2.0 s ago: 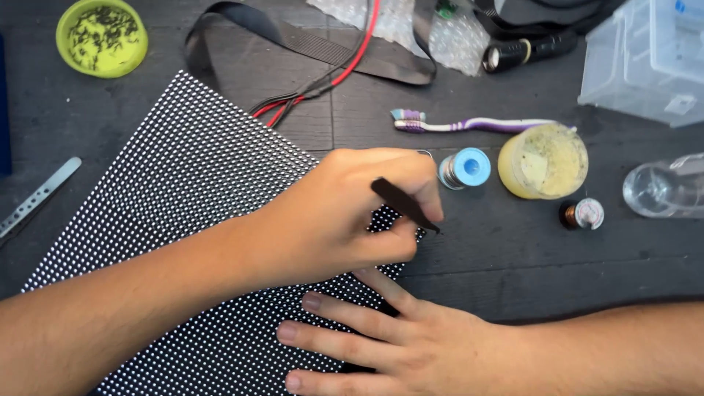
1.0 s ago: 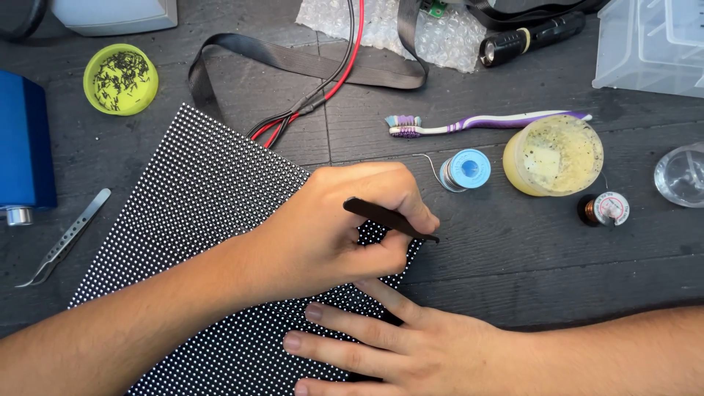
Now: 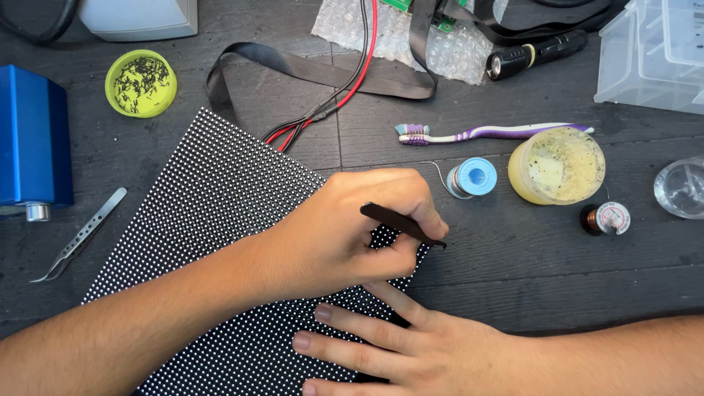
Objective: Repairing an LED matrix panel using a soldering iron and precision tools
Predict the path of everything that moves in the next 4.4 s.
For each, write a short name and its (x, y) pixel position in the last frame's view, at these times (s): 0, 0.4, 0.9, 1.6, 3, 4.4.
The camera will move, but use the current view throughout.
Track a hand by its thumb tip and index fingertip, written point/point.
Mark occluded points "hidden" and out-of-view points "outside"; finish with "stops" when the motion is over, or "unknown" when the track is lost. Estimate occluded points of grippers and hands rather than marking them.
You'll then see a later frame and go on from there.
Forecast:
black tweezers: (403, 223) (401, 224) (399, 224) (396, 207) (428, 282) (433, 280)
left hand: (411, 236)/(433, 236) (408, 237)/(431, 237) (408, 238)/(428, 237) (420, 234)/(428, 222) (461, 268)/(476, 273) (477, 252)/(478, 267)
right hand: (366, 385)/(305, 386) (365, 388)/(304, 386) (363, 390)/(303, 387) outside/(400, 377) (471, 277)/(460, 236) (477, 264)/(457, 236)

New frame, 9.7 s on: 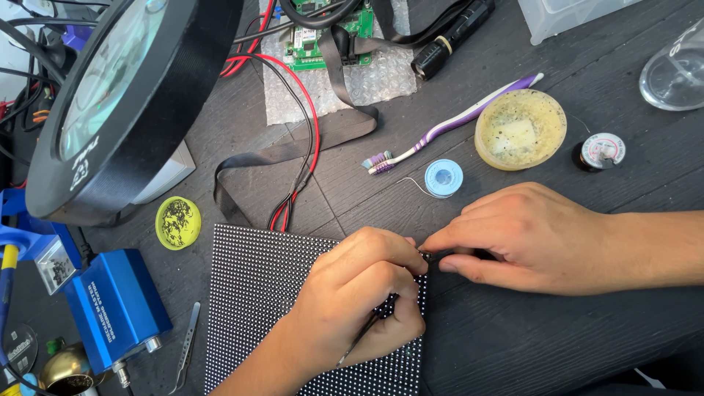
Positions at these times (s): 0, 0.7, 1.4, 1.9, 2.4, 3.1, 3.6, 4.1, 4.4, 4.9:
black tweezers: (372, 319) (375, 318) (367, 314) (365, 306) (372, 307) (373, 311) (379, 318) (383, 322) (382, 323) (385, 332)

